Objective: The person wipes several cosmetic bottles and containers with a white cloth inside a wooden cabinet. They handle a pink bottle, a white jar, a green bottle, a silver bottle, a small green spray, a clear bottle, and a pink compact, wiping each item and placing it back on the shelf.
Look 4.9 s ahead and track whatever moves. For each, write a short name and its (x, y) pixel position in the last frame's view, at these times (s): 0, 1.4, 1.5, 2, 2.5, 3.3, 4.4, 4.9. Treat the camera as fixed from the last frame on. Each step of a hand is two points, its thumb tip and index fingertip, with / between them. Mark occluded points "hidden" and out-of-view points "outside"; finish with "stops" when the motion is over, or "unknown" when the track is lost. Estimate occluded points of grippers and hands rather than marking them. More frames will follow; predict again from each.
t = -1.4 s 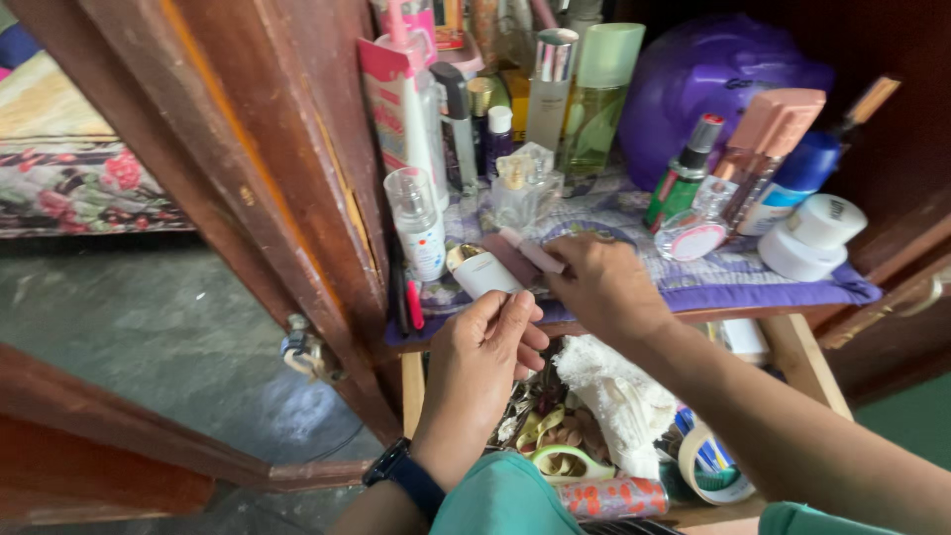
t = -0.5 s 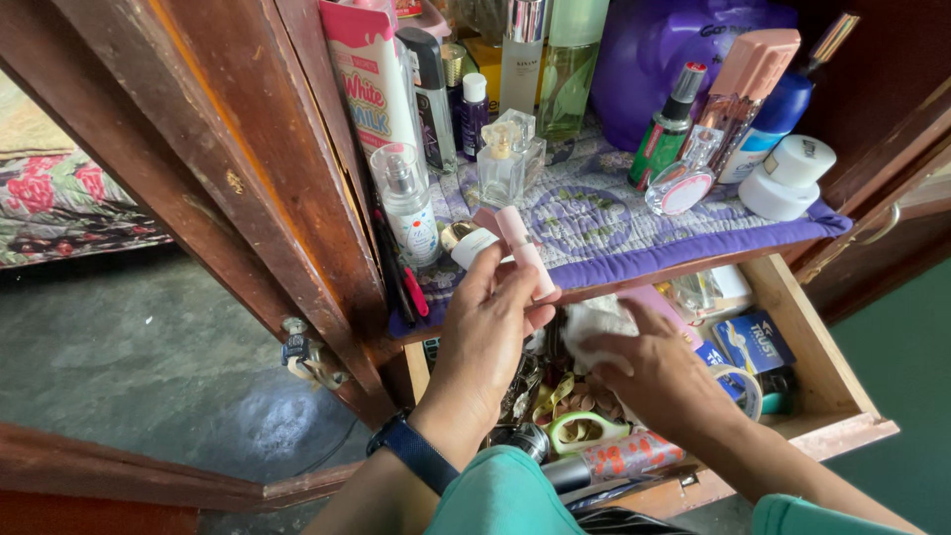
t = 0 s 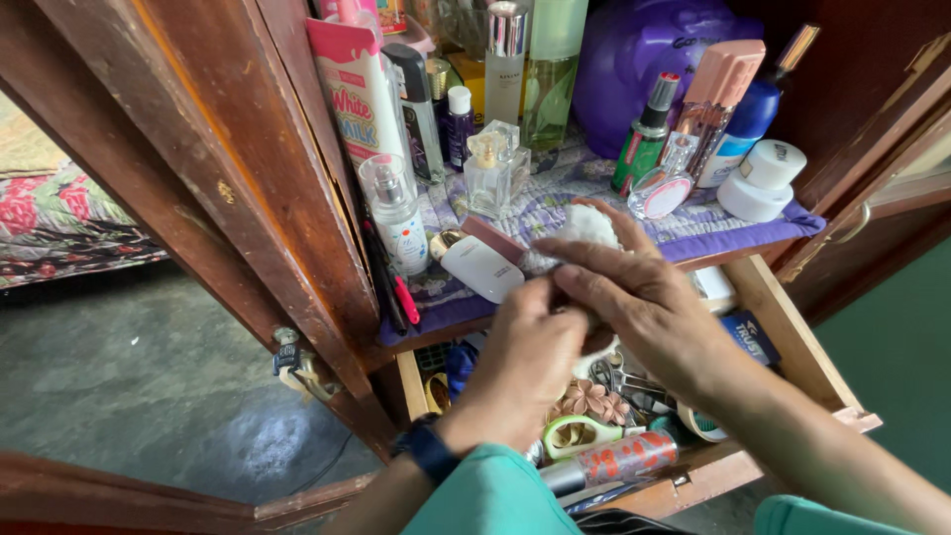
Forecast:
pale pink lip gloss tube: hidden hidden (711, 305) (645, 240) (635, 223) (629, 232) (746, 212) (742, 256)
white cloth: (580, 253) (700, 329) (712, 344) (703, 356) (682, 346) (658, 361) (664, 381) (664, 381)
left hand: (590, 307)/(614, 298) (696, 271)/(708, 287) (713, 277)/(725, 307) (665, 246)/(613, 206) (633, 224)/(606, 181) (638, 233)/(601, 191) (682, 207)/(664, 201) (714, 256)/(699, 236)
right hand: (600, 263)/(577, 241) (711, 241)/(681, 205) (714, 236)/(657, 237) (700, 280)/(661, 266) (698, 270)/(678, 266) (665, 243)/(628, 255) (755, 251)/(746, 247) (738, 253)/(750, 227)

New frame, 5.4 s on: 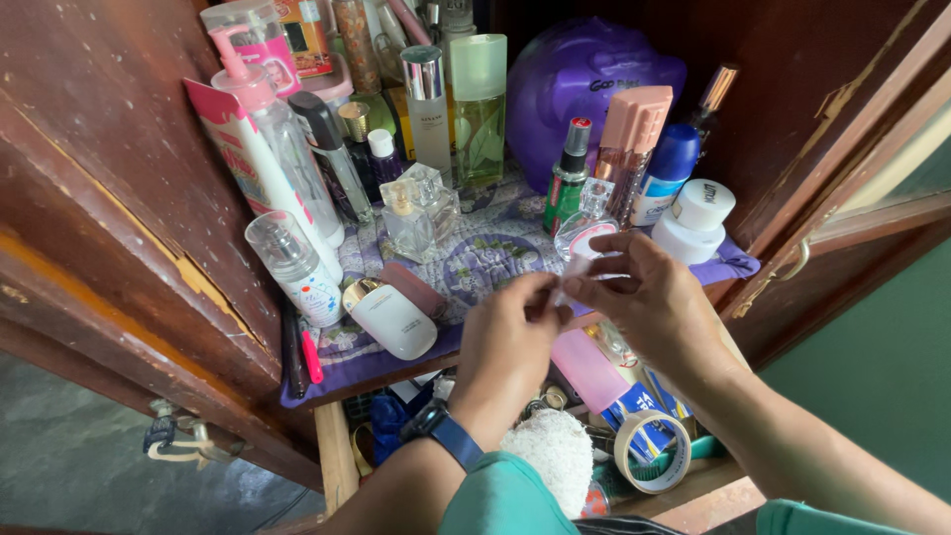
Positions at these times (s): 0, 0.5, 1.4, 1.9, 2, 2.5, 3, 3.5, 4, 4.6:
pale pink lip gloss tube: (568, 285) (537, 256) (537, 228) (544, 232) (544, 232) (549, 239) (542, 240) (553, 254) (531, 254) (531, 254)
mauve rectangular lipstick: (413, 288) (413, 288) (413, 288) (413, 288) (413, 288) (413, 288) (413, 288) (413, 288) (413, 288) (431, 302)
left hand: (567, 301)/(556, 277) (541, 256)/(510, 233) (547, 238)/(523, 185) (552, 255)/(530, 211) (553, 258)/(530, 212) (553, 263)/(529, 207) (552, 248)/(509, 212) (546, 237)/(536, 230) (461, 352)/(449, 319) (432, 317)/(401, 300)
right hand: (577, 288)/(593, 252) (565, 314)/(567, 292) (569, 295)/(574, 279) (579, 296)/(579, 277) (578, 295)/(579, 277) (578, 297)/(579, 276) (579, 298)/(582, 279) (581, 298)/(583, 278) (453, 311)/(449, 288) (455, 337)/(450, 317)

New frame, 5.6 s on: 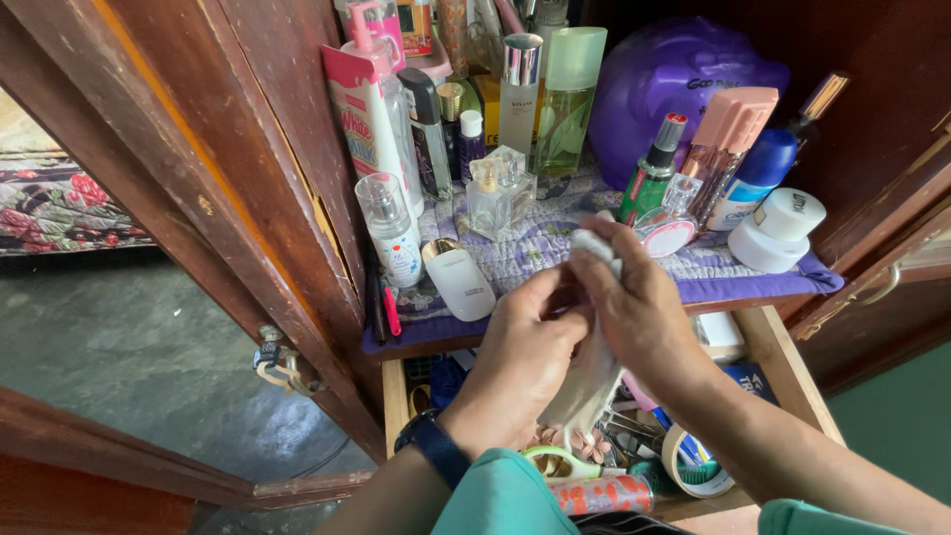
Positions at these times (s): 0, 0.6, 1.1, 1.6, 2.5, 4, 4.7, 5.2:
mauve rectangular lipstick: hidden (600, 283) (608, 304) (597, 284) (609, 307) (634, 307) (571, 262) (566, 264)
white cloth: (590, 349) (600, 398) (615, 392) (605, 406) (636, 398) (624, 431) (625, 423) (619, 436)
left hand: (591, 307)/(608, 280) (616, 328)/(625, 287) (618, 320)/(642, 299) (612, 309)/(609, 284) (639, 318)/(652, 319) (649, 327)/(633, 283) (579, 259)/(545, 243) (578, 258)/(545, 229)
right hand: (578, 255)/(573, 233) (622, 253)/(590, 277) (626, 256)/(606, 257) (634, 270)/(598, 252) (638, 275)/(607, 274) (642, 290)/(599, 311) (641, 274)/(613, 262) (612, 277)/(617, 257)

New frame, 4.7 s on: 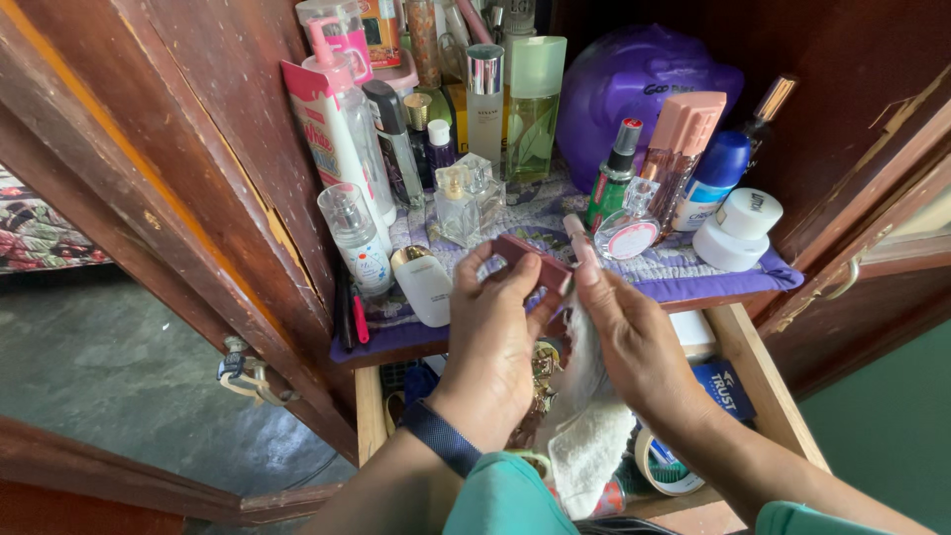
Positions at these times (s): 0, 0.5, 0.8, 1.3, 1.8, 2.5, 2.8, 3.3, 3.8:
pale pink lip gloss tube: (581, 244) (581, 244) (565, 258) (677, 269) (686, 257) (667, 265) stops
mauve rectangular lipstick: (533, 263) (529, 266) (526, 278) (592, 286) (632, 289) (596, 283) (581, 271) (585, 246) (590, 258)
left hand: (529, 260)/(500, 245) (529, 259)/(500, 232) (535, 278)/(501, 244) (609, 296)/(559, 253) (647, 305)/(599, 258) (612, 294)/(562, 244) (596, 279)/(558, 234) (609, 260)/(565, 217) (611, 292)/(566, 209)
right hand: (585, 272)/(566, 262) (568, 277)/(574, 257) (581, 280)/(593, 263) (680, 300)/(688, 286) (673, 275)/(707, 278) (646, 277)/(684, 246) (669, 282)/(681, 248) (676, 289)/(696, 246) (673, 287)/(686, 248)

